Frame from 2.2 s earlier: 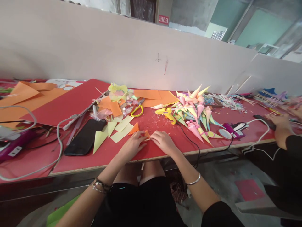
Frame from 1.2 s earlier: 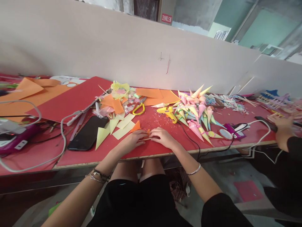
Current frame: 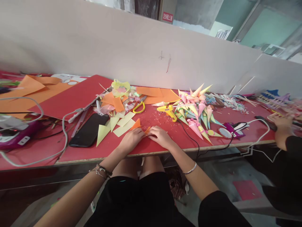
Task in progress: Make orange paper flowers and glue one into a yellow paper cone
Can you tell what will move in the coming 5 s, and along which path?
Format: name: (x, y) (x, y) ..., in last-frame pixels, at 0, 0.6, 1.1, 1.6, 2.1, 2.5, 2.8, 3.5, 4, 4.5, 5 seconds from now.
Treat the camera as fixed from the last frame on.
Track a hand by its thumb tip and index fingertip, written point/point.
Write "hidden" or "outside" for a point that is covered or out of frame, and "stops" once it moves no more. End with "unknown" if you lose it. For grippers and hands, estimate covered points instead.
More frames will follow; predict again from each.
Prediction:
left hand: (145, 135)/(144, 138) (144, 135)/(144, 138) (145, 134)/(143, 135) (144, 136)/(144, 137) (144, 135)/(144, 134) (144, 134)/(143, 135) (144, 132)/(142, 135) (145, 133)/(140, 137) (148, 137)/(144, 144) (147, 139)/(143, 147) (150, 138)/(142, 147)

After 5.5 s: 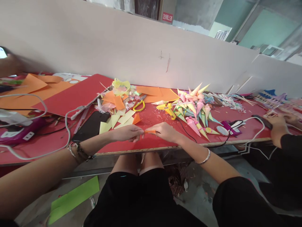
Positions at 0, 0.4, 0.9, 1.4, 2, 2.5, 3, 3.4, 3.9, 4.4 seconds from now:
orange folded paper triangle: (151, 132) (150, 137) (152, 129) (145, 135) (145, 134) (145, 138) (142, 137) (143, 133) (140, 124) (139, 111)
thin wooden stick: (147, 132) (155, 131) (156, 132) (157, 133) (158, 129) (158, 125) (154, 124) (159, 125) (159, 127) (163, 125)
left hand: (147, 133)/(141, 141) (146, 134)/(140, 143) (143, 132)/(136, 136) (147, 135)/(137, 144) (145, 133)/(135, 143) (142, 138)/(132, 151) (140, 138)/(131, 150) (144, 137)/(139, 148) (137, 126)/(131, 129) (138, 111)/(136, 108)
right hand: (150, 132)/(146, 134) (151, 135)/(147, 134) (149, 132)/(149, 135) (152, 135)/(146, 134) (153, 134)/(146, 130) (153, 136)/(145, 132) (149, 135)/(143, 133) (150, 133)/(144, 131) (165, 129)/(162, 128) (173, 132)/(169, 132)

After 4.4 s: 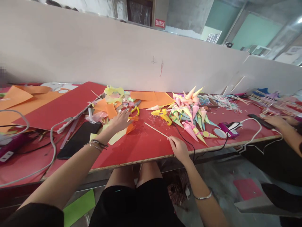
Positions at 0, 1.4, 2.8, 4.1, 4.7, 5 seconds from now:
orange folded paper triangle: (130, 128) (142, 133) (144, 138) (145, 133) (142, 133) (140, 134)
thin wooden stick: (159, 132) (152, 136) (147, 139) (150, 135) stops
left hand: (133, 119)/(130, 116) (139, 135)/(136, 140) (142, 142)/(143, 141) (142, 137)/(140, 141) (139, 138)/(138, 146) (137, 133)/(133, 145)
right hand: (170, 139)/(166, 139) (154, 136)/(152, 137) (144, 142)/(146, 145) (144, 138)/(143, 142) (140, 137)/(140, 140) (141, 135)/(141, 137)

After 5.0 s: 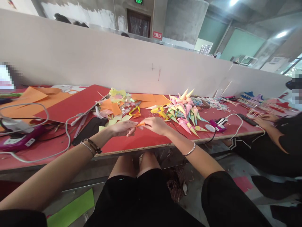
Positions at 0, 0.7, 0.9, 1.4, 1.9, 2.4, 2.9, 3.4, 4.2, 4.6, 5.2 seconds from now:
orange folded paper triangle: (142, 124) (143, 128) (146, 125) (143, 123) (143, 119) (145, 114) (144, 115) (144, 116) (146, 115) (145, 116) (143, 120)
thin wooden stick: (150, 125) (154, 127) (151, 126) (153, 121) (155, 115) (157, 109) (156, 109) (156, 110) (157, 107) (157, 106) (155, 109)
left hand: (140, 123)/(136, 133) (142, 127)/(138, 135) (141, 129)/(135, 131) (139, 125)/(134, 127) (138, 123)/(133, 126) (144, 114)/(137, 120) (141, 118)/(137, 124) (142, 118)/(137, 121) (144, 116)/(141, 122) (142, 118)/(138, 124) (141, 122)/(136, 131)
right hand: (142, 126)/(142, 128) (143, 129)/(141, 129) (143, 128)/(142, 130) (147, 123)/(147, 125) (145, 120)/(146, 121) (151, 114)/(145, 112) (149, 114)/(145, 113) (148, 113)/(146, 115) (151, 117)/(146, 114) (150, 117)/(145, 115) (148, 121)/(143, 120)

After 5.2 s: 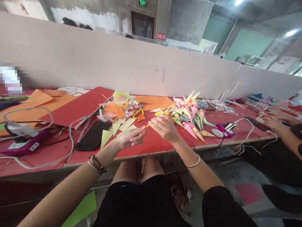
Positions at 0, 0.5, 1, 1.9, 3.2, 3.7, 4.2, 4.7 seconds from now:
orange folded paper triangle: (148, 125) (134, 134) (130, 142) (140, 132) (141, 139) (147, 139) (155, 132) (148, 133)
thin wooden stick: (161, 114) (159, 132) (162, 131) stops
left hand: (146, 127)/(141, 137) (132, 136)/(127, 141) (134, 137)/(132, 143) (137, 136)/(142, 131) (87, 146)/(86, 135) (87, 134)/(87, 130) (151, 135)/(150, 129) (148, 136)/(146, 127)
right hand: (153, 126)/(148, 125) (160, 131)/(159, 133) (143, 136)/(143, 130) (142, 135)/(143, 127) (143, 136)/(142, 137) (149, 136)/(147, 136) (154, 132)/(155, 130) (151, 132)/(150, 130)

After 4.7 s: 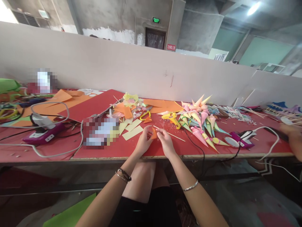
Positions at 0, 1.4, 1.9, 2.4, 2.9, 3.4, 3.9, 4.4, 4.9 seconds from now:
left hand: (154, 137)/(152, 128) (153, 136)/(151, 124) (150, 137)/(148, 122) (150, 136)/(148, 123) (149, 136)/(150, 124) (149, 137)/(151, 125) (149, 136)/(151, 125) (150, 135)/(152, 129) (148, 135)/(150, 127)
right hand: (157, 133)/(156, 131) (155, 135)/(154, 132) (152, 138)/(153, 134) (154, 137)/(153, 134) (151, 139)/(153, 136) (152, 139)/(152, 135) (153, 137)/(152, 135) (154, 136)/(153, 135) (151, 141)/(151, 135)

